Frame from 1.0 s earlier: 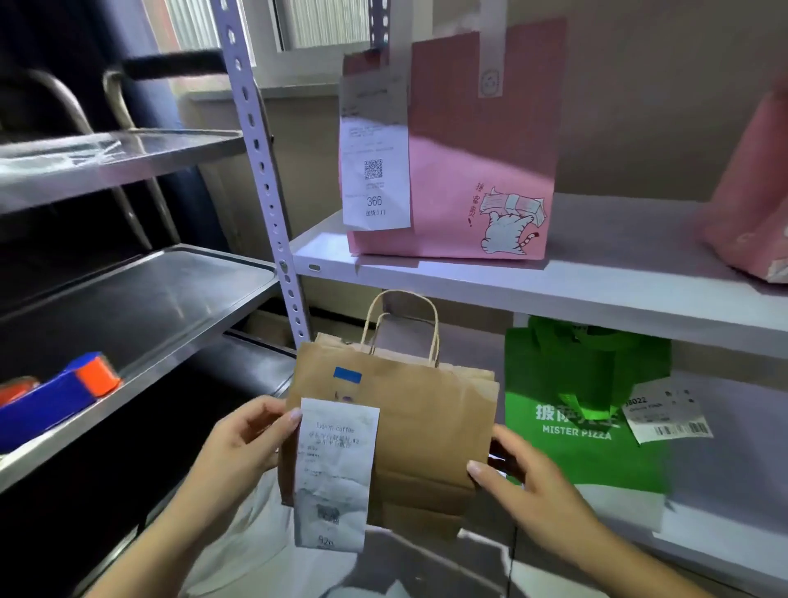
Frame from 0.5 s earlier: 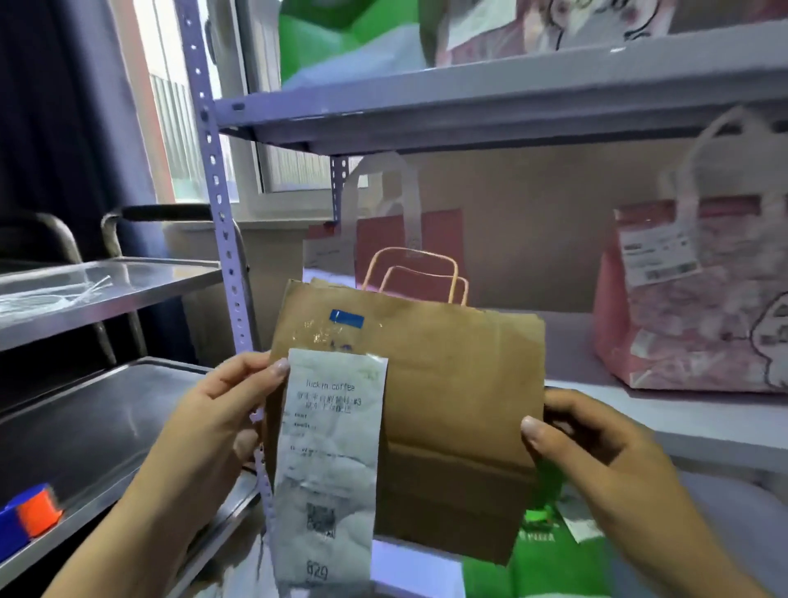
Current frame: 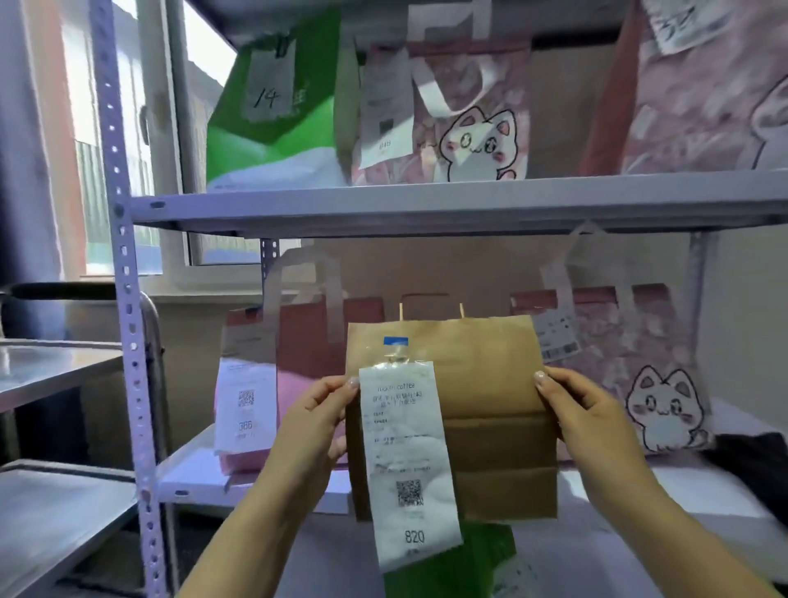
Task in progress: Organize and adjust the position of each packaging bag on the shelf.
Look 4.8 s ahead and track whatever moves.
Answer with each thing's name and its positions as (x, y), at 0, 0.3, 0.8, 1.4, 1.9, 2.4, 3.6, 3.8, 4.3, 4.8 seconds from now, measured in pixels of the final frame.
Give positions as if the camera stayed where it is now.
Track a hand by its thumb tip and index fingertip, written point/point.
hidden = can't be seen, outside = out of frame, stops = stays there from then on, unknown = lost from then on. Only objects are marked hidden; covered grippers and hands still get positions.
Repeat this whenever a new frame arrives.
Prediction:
brown paper bag with receipt: (451, 419) (464, 435) (464, 431) (466, 424) (481, 406) (459, 397) stops
pink patterned bag with white cat: (616, 370) (616, 370) (616, 370) (595, 371) (624, 369) stops
black cloth: (754, 466) (754, 466) (754, 466) (754, 466) (754, 466) (754, 466) (754, 466) (754, 466) (784, 468) outside
left hand: (357, 386)/(367, 388) (419, 410)/(396, 397) (439, 469)/(394, 414) (448, 477)/(404, 423) (463, 456)/(419, 408) (289, 427)/(262, 396) (341, 442)/(297, 397) (427, 489)/(410, 424) (626, 535)/(609, 472) (634, 523)/(604, 462)
right hand: (538, 373)/(530, 371) (542, 399)/(539, 384) (661, 411)/(668, 397) (672, 378)/(674, 381) (732, 377)/(744, 375) (553, 429)/(571, 389) (538, 452)/(544, 433) (673, 496)/(672, 475) (770, 487)/(747, 467) outside

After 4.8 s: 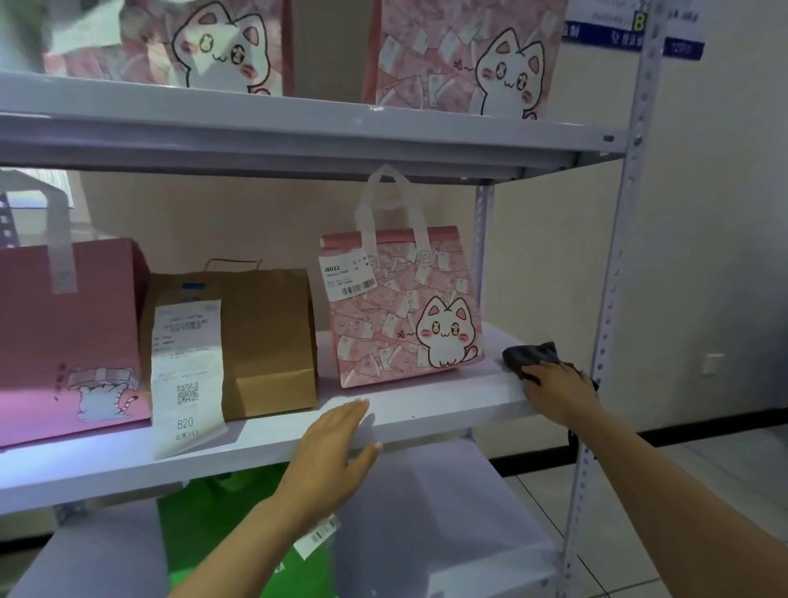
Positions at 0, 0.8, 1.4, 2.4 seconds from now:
pink patterned bag with white cat: (401, 306) (404, 305) (421, 296) (421, 296)
green Mister Pizza bag: (240, 536) (240, 536) (240, 536) (185, 570)
left hand: (382, 434)/(369, 388) (317, 410)/(303, 378) (237, 518)/(248, 474) outside/(101, 568)
right hand: (528, 373)/(516, 368) (454, 343)/(467, 328) (325, 446)/(323, 421) outside/(242, 589)

